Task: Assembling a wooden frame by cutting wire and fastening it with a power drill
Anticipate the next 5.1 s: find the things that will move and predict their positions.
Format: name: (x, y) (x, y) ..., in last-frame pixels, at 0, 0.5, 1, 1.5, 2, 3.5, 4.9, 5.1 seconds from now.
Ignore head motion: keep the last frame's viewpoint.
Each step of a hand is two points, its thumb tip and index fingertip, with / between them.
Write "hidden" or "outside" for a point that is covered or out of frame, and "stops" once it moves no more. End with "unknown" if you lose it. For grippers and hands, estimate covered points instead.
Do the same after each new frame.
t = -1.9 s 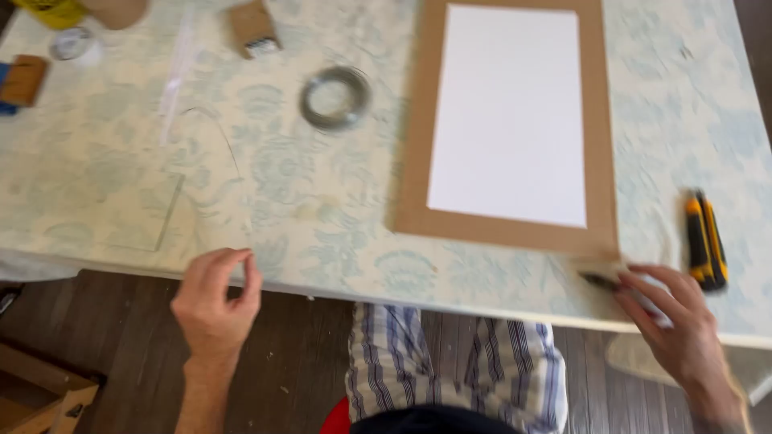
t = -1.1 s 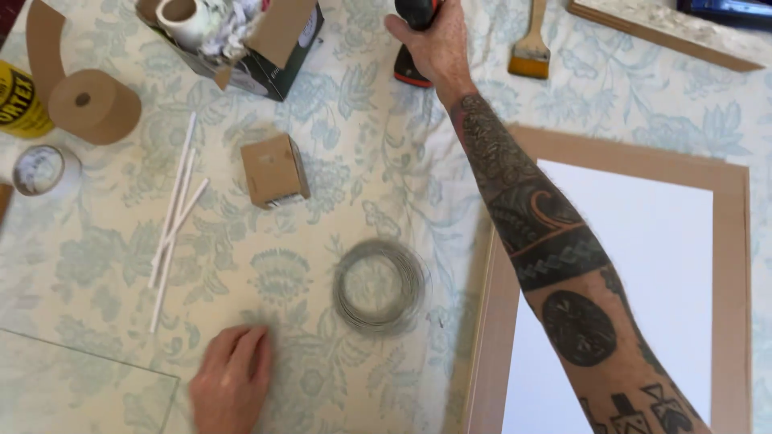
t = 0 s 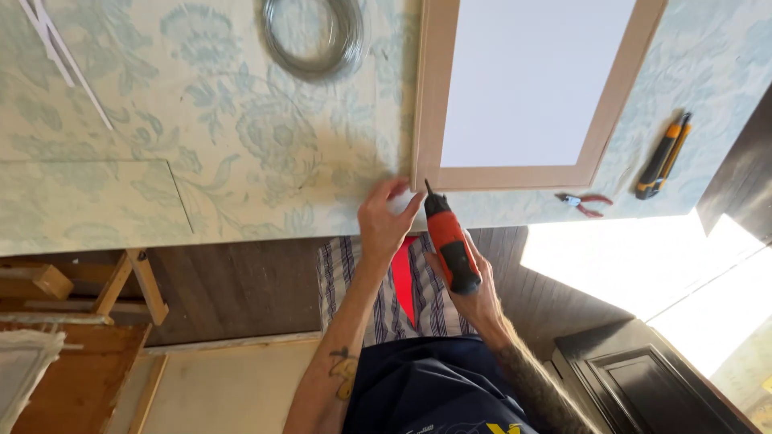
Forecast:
red and black cordless drill: (451, 247) (441, 227) (441, 225) (442, 223) (452, 210) (434, 205) (584, 271) (641, 251)
left hand: (426, 196)/(407, 182) (421, 174)/(409, 172) (420, 173)/(410, 171) (419, 173)/(408, 171) (419, 167)/(408, 159) (417, 169)/(403, 154) (470, 201)/(454, 194) (599, 209)/(578, 214)
right hand: (422, 258)/(438, 239) (419, 240)/(435, 220) (419, 239)/(434, 219) (418, 244)/(434, 233) (429, 221)/(433, 251) (440, 234)/(447, 216) (560, 285)/(568, 268) (607, 262)/(614, 251)

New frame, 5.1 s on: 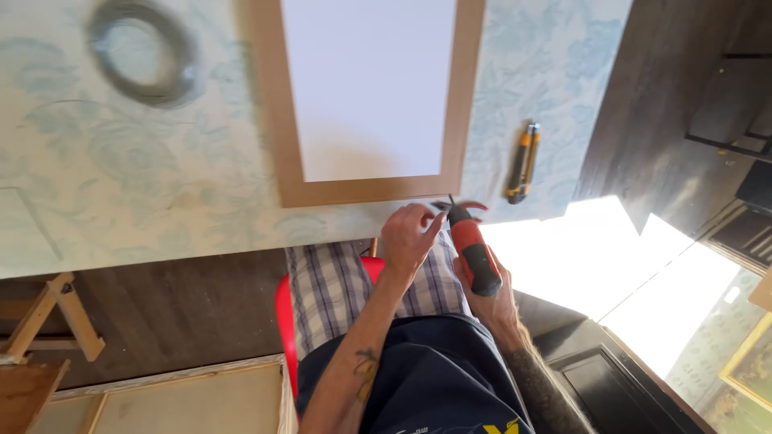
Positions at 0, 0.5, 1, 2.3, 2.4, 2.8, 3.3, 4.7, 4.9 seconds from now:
red and black cordless drill: (473, 253) (489, 224) (489, 221) (509, 208) (509, 208) (499, 215) (493, 215) (491, 210) (491, 209)
left hand: (447, 216)/(432, 221) (466, 181)/(450, 191) stops
right hand: (455, 265)/(465, 255) (474, 234)/(481, 222) (474, 232)/(482, 219) (488, 218)/(483, 220) (486, 218)/(483, 228) (483, 226)/(487, 211) (480, 228)/(487, 223) (478, 224)/(487, 211) (477, 222)/(486, 210)

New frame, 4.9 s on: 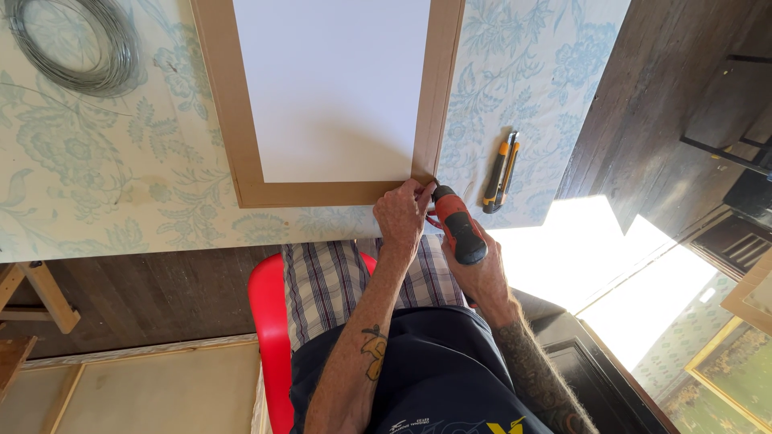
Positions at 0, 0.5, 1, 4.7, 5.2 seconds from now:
red and black cordless drill: (457, 225) (458, 221) (457, 221) (584, 53) (584, 53)
left hand: (434, 186)/(421, 195) (433, 185)/(421, 194) (434, 185)/(423, 194) outside outside

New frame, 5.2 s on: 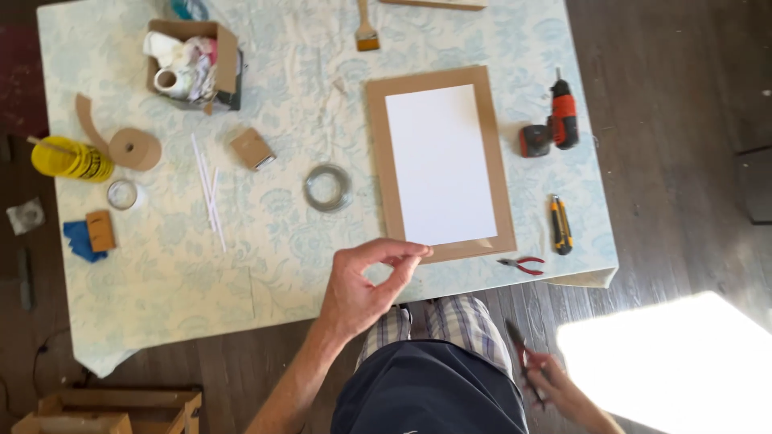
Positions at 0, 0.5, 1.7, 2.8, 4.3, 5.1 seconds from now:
large red and black pliers: (526, 359) (641, 287) (640, 255) (628, 241) (583, 231) (572, 230)
cut length of thin wire: hidden hidden (546, 279) (671, 327) (720, 401) (674, 353)
left hand: (418, 259)/(427, 252) (536, 302)/(548, 291) (510, 287)/(528, 288) (550, 243)/(558, 241) (587, 285)/(581, 290) (575, 282)/(574, 288)
right hand: (533, 370)/(529, 360) (565, 311)/(575, 299) (564, 287)/(572, 273) (601, 238)/(577, 228) (580, 181)/(603, 174) (572, 181)/(592, 172)

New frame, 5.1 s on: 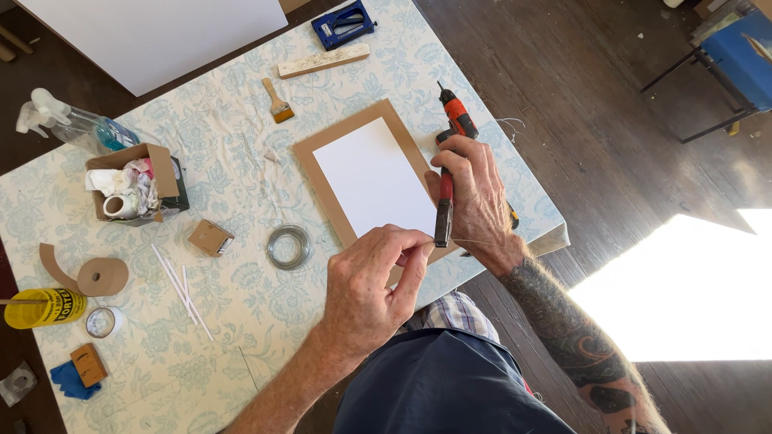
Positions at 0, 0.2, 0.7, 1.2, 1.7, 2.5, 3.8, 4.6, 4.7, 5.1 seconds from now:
large red and black pliers: (444, 206) (444, 207) (447, 213) (449, 218) (449, 222) (444, 231) (446, 230) (536, 195) (526, 211) (494, 202)
cut length of thin wire: (531, 268) (580, 308) (558, 318) (555, 312) (550, 307) (532, 310) (525, 293) (450, 182) (379, 145) (402, 132)
left hand: (428, 242)/(428, 246) (427, 243)/(429, 248) (425, 250)/(433, 254) (427, 255)/(435, 261) (431, 261)/(438, 262) (422, 271)/(437, 271) (430, 277)/(430, 276) (402, 284)/(402, 288) (414, 304)/(410, 305) (422, 329)/(412, 309)
right hand: (429, 170)/(434, 158) (424, 173)/(429, 162) (423, 174)/(433, 173) (418, 174)/(435, 179) (414, 180)/(433, 183) (407, 189)/(423, 194) (419, 171)/(433, 192) (496, 189)/(492, 205) (498, 206)/(476, 219) (446, 216)/(447, 231)

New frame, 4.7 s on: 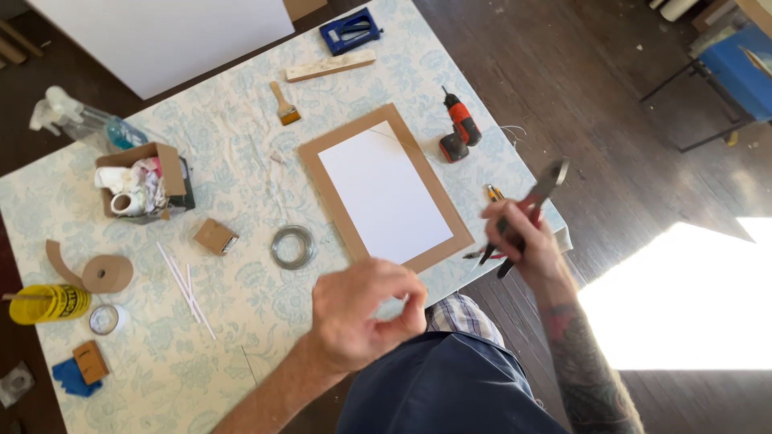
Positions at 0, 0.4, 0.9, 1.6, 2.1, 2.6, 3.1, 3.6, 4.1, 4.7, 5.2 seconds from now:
large red and black pliers: (533, 207) (503, 197) (528, 210) (569, 237) (571, 264) (444, 203) (458, 211) (464, 216) (465, 218) (463, 220) (462, 225)
cut length of thin wire: (392, 139) (414, 126) (473, 206) (438, 197) (450, 207) (574, 267) (553, 272) (506, 125) (549, 111) (680, 281) (638, 312)
left hand: (426, 290)/(422, 291) (433, 317)/(422, 298) (371, 288)/(367, 233) (373, 259)/(362, 248) (352, 209)/(349, 205) (425, 230)/(421, 221) (434, 237)/(438, 237) (441, 245)/(444, 237) (447, 253)/(448, 246) (443, 255)/(443, 249) (442, 254)/(441, 249)
right hand: (506, 202)/(484, 215) (455, 210)/(456, 225) (473, 222)/(472, 226) (508, 226)/(503, 225) (526, 262)/(507, 255) (432, 188)/(438, 171) (442, 182)/(455, 174) (444, 182)/(460, 189) (448, 182)/(459, 184) (445, 187)/(450, 176) (441, 186)/(452, 186)

